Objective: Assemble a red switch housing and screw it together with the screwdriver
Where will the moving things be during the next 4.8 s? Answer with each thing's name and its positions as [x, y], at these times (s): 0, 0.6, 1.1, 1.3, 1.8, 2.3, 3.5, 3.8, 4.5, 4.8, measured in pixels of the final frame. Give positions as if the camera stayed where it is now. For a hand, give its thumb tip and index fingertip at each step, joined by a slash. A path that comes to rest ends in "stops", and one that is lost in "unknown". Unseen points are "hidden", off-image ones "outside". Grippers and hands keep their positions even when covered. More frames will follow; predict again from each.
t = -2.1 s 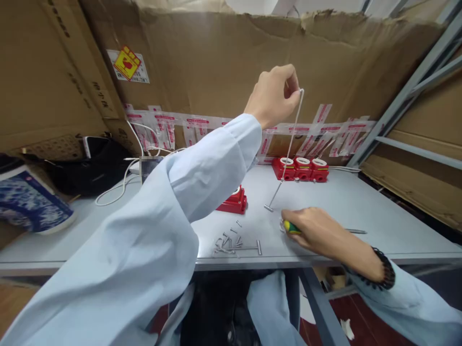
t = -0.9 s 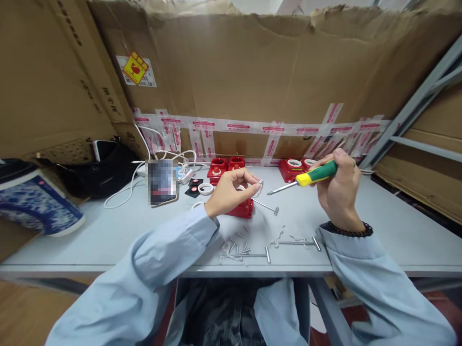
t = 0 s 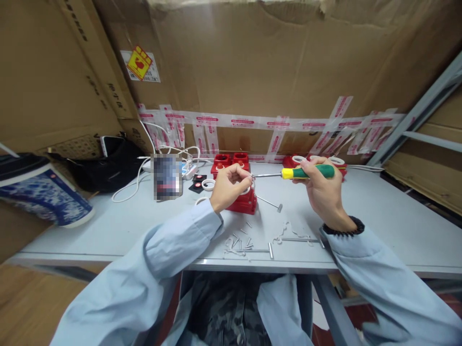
green and yellow screwdriver: [296, 173] [299, 179] [295, 186] [289, 187] [309, 165] [307, 172] [295, 181] [291, 194] [288, 196] [287, 197]
assembled red switch housing: [242, 200] [242, 200] [242, 200] [242, 200] [238, 196] [237, 177] [239, 191] [241, 195] [246, 200] [246, 200]
left hand: [255, 180]/[246, 180] [253, 180]/[247, 181] [248, 180]/[244, 182] [246, 180]/[240, 181] [248, 208]/[251, 178] [241, 191]/[237, 167] [248, 201]/[245, 177] [251, 206]/[251, 183] [252, 207]/[256, 203] [251, 207]/[256, 204]
right hand: [302, 161]/[310, 167] [298, 171]/[311, 174] [290, 187]/[306, 184] [284, 192]/[294, 186] [316, 157]/[322, 160] [311, 162]/[317, 165] [293, 177]/[306, 170] [295, 192]/[300, 193] [296, 192]/[302, 193] [293, 185]/[304, 199]

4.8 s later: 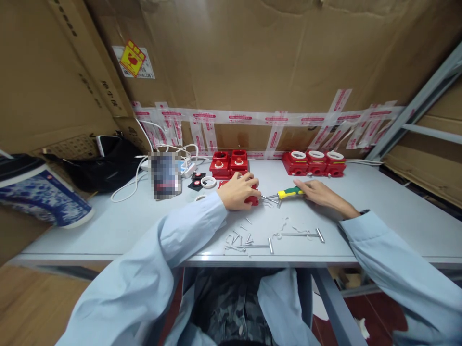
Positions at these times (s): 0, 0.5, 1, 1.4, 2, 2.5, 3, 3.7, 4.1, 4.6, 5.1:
green and yellow screwdriver: [287, 193] [287, 194] [289, 194] [290, 195] [305, 173] [312, 169] [312, 171] [306, 183] [372, 185] [371, 172] [248, 173]
assembled red switch housing: [245, 197] [246, 197] [247, 197] [248, 197] [251, 190] [271, 196] [267, 190] [286, 191] [349, 192] [351, 187] [352, 186]
left hand: [251, 203]/[256, 200] [251, 203]/[256, 200] [251, 204]/[258, 199] [251, 203]/[258, 198] [256, 197]/[262, 194] [274, 207]/[283, 209] [252, 190]/[260, 181] [225, 192]/[229, 182] [225, 194]/[230, 185] [227, 197]/[231, 188] [221, 194]/[225, 186]
right hand: [293, 181]/[304, 194] [292, 190]/[301, 193] [298, 193]/[302, 193] [295, 191]/[300, 195] [309, 171]/[308, 170] [316, 165]/[316, 166] [298, 173]/[301, 171] [291, 193]/[292, 180] [350, 188]/[363, 182] [347, 172]/[368, 163] [249, 179]/[245, 173]

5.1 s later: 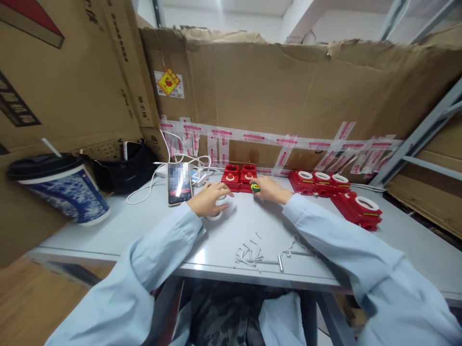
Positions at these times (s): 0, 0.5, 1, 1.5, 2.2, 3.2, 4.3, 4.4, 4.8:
green and yellow screwdriver: [256, 187] [279, 206] [278, 215] [283, 206] [289, 228] [303, 239] stops
red housing cover: [248, 174] [260, 194] [260, 202] [254, 200] [260, 210] [260, 218] [272, 196] [279, 193] [295, 181]
red housing base: [248, 186] [261, 206] [258, 216] [252, 215] [258, 223] [255, 225] stops
left hand: [229, 206]/[233, 198] [231, 207]/[236, 199] [245, 207]/[247, 188] [261, 214]/[249, 185] [240, 228]/[261, 206] [242, 241]/[259, 217] [265, 218]/[264, 188] [258, 206]/[260, 183] [223, 198]/[220, 189]
right hand: [256, 193]/[252, 188] [283, 213]/[279, 212] [277, 221]/[276, 224] [280, 211]/[278, 209] [280, 237]/[279, 228] [283, 240]/[282, 228] [273, 208]/[273, 186] [278, 202]/[280, 181] [297, 186]/[290, 177]

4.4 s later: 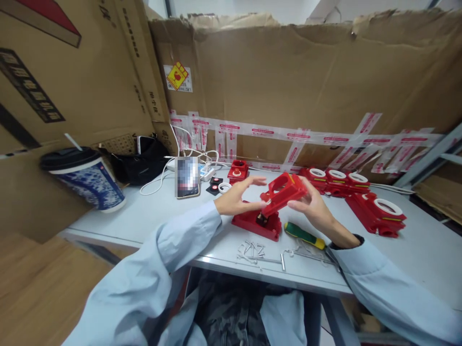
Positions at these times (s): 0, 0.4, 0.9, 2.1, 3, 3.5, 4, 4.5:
red housing cover: [283, 192] [300, 180] [289, 191] [287, 199] [286, 199] [286, 199] [288, 203] [284, 200]
white plastic ring: [224, 187] [225, 186] [241, 179] [277, 191] stops
left hand: [264, 204]/[267, 180] [230, 194]/[228, 184] [246, 188]/[245, 175] [278, 213]/[285, 178] [276, 208]/[289, 181] [274, 198]/[279, 175] [275, 208]/[289, 181] [274, 199]/[278, 174]
right hand: [285, 201]/[288, 179] [307, 185]/[299, 175] [293, 194]/[288, 176] [286, 213]/[289, 178] [286, 205]/[287, 180] [286, 206]/[286, 178] [292, 195]/[282, 185] [285, 201]/[283, 180]

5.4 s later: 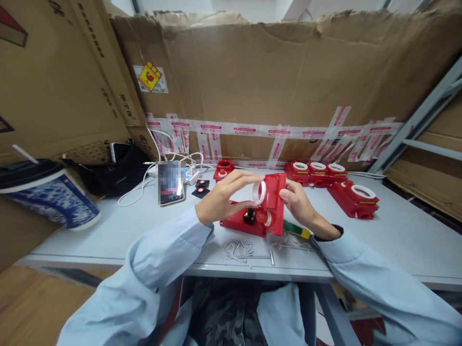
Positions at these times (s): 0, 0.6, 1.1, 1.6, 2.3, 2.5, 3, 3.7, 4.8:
red housing cover: [273, 203] [273, 204] [284, 209] [295, 214] [276, 209] [279, 210] [277, 205] [279, 184] [277, 188]
white plastic ring: [259, 193] [260, 193] [266, 201] [275, 211] [261, 198] [263, 198] [261, 198] [275, 174] [273, 176]
left hand: [259, 207]/[265, 181] [263, 208]/[262, 182] [266, 214]/[273, 192] [264, 214]/[279, 207] [263, 214]/[267, 186] [263, 216]/[268, 187] [259, 209]/[268, 186] [202, 182]/[203, 180] [206, 193]/[202, 183]
right hand: [276, 192]/[263, 182] [274, 197]/[267, 183] [282, 188]/[271, 197] [277, 182]/[271, 199] [277, 191]/[259, 195] [278, 188]/[266, 200] [278, 188]/[266, 190] [278, 184]/[278, 171] [277, 187]/[279, 173]

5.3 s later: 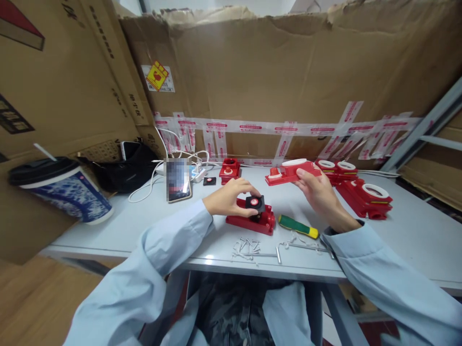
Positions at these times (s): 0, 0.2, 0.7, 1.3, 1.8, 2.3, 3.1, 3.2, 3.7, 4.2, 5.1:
red housing cover: [292, 173] [291, 174] [290, 175] [290, 176] [290, 176] [296, 172] [294, 174] [294, 174] [293, 174] [293, 175] [253, 204]
white plastic ring: [294, 162] [291, 163] [291, 164] [290, 165] [290, 165] [298, 162] [296, 163] [296, 163] [295, 163] [295, 164] [260, 199]
left hand: [257, 214]/[260, 200] [259, 217]/[262, 203] [259, 218]/[265, 205] [210, 208]/[212, 197] [204, 202]/[207, 191] [260, 207]/[265, 197] [257, 213]/[260, 199] [257, 213]/[259, 201] [259, 215]/[261, 203] [258, 215]/[261, 203] [247, 221]/[263, 188]
right hand: [296, 170]/[303, 166] [295, 171]/[301, 167] [294, 172]/[300, 168] [293, 173]/[298, 167] [293, 174]/[299, 166] [299, 170]/[306, 170] [298, 172]/[302, 167] [297, 172]/[302, 167] [296, 171]/[301, 167] [296, 172]/[300, 167] [260, 225]/[256, 207]

